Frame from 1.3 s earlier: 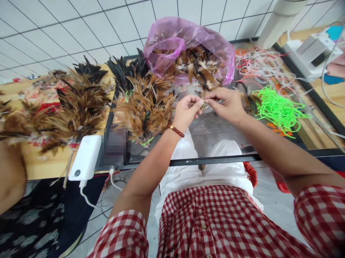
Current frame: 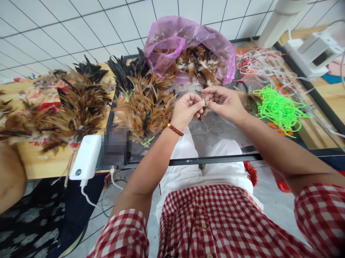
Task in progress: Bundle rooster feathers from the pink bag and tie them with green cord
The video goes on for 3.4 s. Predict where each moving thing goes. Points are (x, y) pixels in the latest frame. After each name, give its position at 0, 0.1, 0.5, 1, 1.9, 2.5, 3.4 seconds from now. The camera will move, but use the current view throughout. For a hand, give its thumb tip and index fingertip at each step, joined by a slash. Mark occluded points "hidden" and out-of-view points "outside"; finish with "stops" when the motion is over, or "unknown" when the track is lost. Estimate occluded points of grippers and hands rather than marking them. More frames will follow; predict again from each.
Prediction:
brown feather bundle with green cord: (203, 109) (204, 110) (204, 109) (203, 108) (204, 103) (203, 116) (209, 102)
left hand: (212, 100)/(199, 102) (212, 101)/(199, 102) (208, 101)/(201, 101) (205, 102)/(199, 101) (202, 102)/(199, 103) (201, 100)/(200, 101) (202, 100)/(197, 93)
right hand: (201, 105)/(200, 98) (202, 104)/(201, 101) (205, 103)/(204, 105) (203, 107)/(201, 106) (201, 104)/(204, 105) (201, 101)/(203, 103) (211, 88)/(214, 94)

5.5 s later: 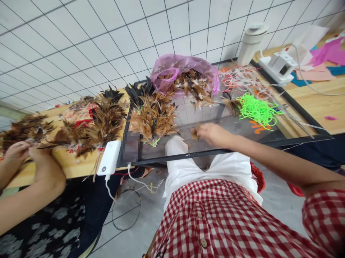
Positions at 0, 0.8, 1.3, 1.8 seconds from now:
brown feather bundle with green cord: (195, 133) (229, 109) (227, 111) (185, 130)
right hand: (202, 136)/(199, 137) (230, 120)/(228, 118) (225, 119)/(223, 118) (193, 132)/(193, 129)

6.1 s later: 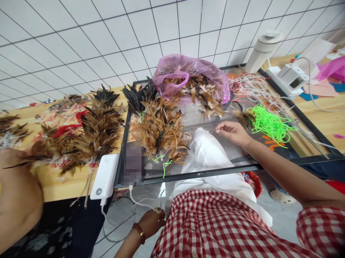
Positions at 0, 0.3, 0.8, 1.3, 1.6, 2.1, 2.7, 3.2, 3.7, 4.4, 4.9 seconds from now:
small bunch of brown feathers: hidden (209, 117) (202, 115) (200, 109) (197, 114) (205, 114) (205, 115) (204, 117) (209, 116) stops
right hand: (215, 133)/(216, 132) (208, 125)/(207, 124) (206, 114)/(204, 113) (210, 112)/(208, 111) (208, 115)/(206, 116) (211, 105)/(212, 108) (212, 111)/(211, 110) (208, 116)/(208, 115) (213, 107)/(213, 109) stops

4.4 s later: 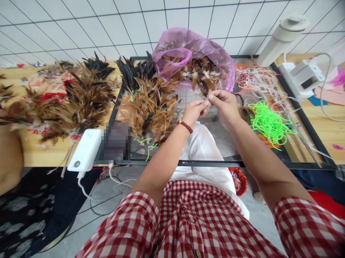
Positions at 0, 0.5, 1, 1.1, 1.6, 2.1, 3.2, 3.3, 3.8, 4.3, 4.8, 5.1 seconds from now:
small bunch of brown feathers: (206, 105) (206, 105) (194, 95) (197, 96) (199, 98) (203, 101) (196, 102) (199, 104) (207, 105) (196, 104) (193, 102) (203, 104)
left hand: (212, 98)/(208, 105) (210, 97)/(207, 100) (195, 91)/(195, 93) (200, 94)/(199, 95) (199, 94)/(198, 97) (201, 97)/(202, 99) (197, 92)/(198, 97) (201, 93)/(201, 99) (211, 99)/(209, 106) (196, 96)/(197, 103) (190, 95)/(193, 100) (203, 102)/(206, 104)
right hand: (208, 95)/(209, 98) (208, 95)/(209, 98) (208, 103)/(208, 104) (208, 103)/(207, 103) (209, 94)/(209, 93) (212, 94)/(213, 98) (203, 114)/(205, 114) (203, 107)/(206, 107) (207, 97)/(209, 97) (217, 93)/(217, 98) (209, 105)/(207, 109) (209, 104)/(206, 107)

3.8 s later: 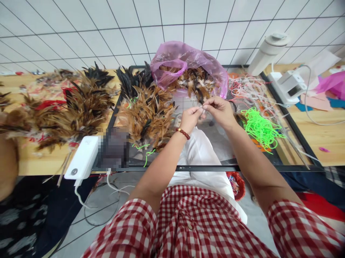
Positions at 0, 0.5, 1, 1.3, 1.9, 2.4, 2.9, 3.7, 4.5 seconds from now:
small bunch of brown feathers: (202, 112) (192, 111) (189, 109) (198, 111) (192, 109) (197, 110) (198, 114) (196, 113) (199, 110)
left hand: (206, 106)/(204, 113) (191, 104)/(193, 110) (186, 103)/(189, 107) (199, 109)/(201, 111) (193, 103)/(194, 109) (198, 103)/(198, 112) (202, 104)/(199, 113) (197, 102)/(196, 110) (201, 106)/(201, 113)
right hand: (202, 105)/(204, 105) (211, 101)/(211, 105) (204, 112)/(202, 115) (204, 111)/(201, 114) (204, 105)/(205, 101) (208, 103)/(208, 103) (205, 110)/(199, 111) (201, 115)/(197, 112) (201, 109)/(202, 106)

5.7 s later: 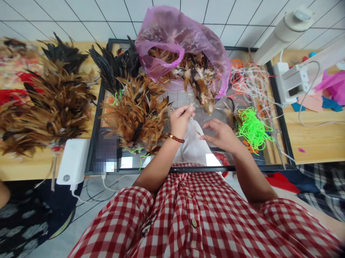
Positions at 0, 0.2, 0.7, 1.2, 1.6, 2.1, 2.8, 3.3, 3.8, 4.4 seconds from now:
small bunch of brown feathers: (191, 109) (193, 110) (198, 118) (198, 115) (189, 113) (196, 114) (193, 114) (197, 119) (187, 115) (186, 115)
left hand: (195, 106)/(195, 109) (196, 106)/(195, 109) (204, 111)/(201, 114) (202, 109)/(200, 115) (188, 106)/(188, 108) (200, 108)/(198, 115) (193, 104)/(191, 109) (205, 110)/(200, 114) (188, 103)/(187, 108) (184, 104)/(184, 107)
right hand: (198, 136)/(201, 129) (204, 134)/(202, 135) (203, 112)/(197, 112) unknown

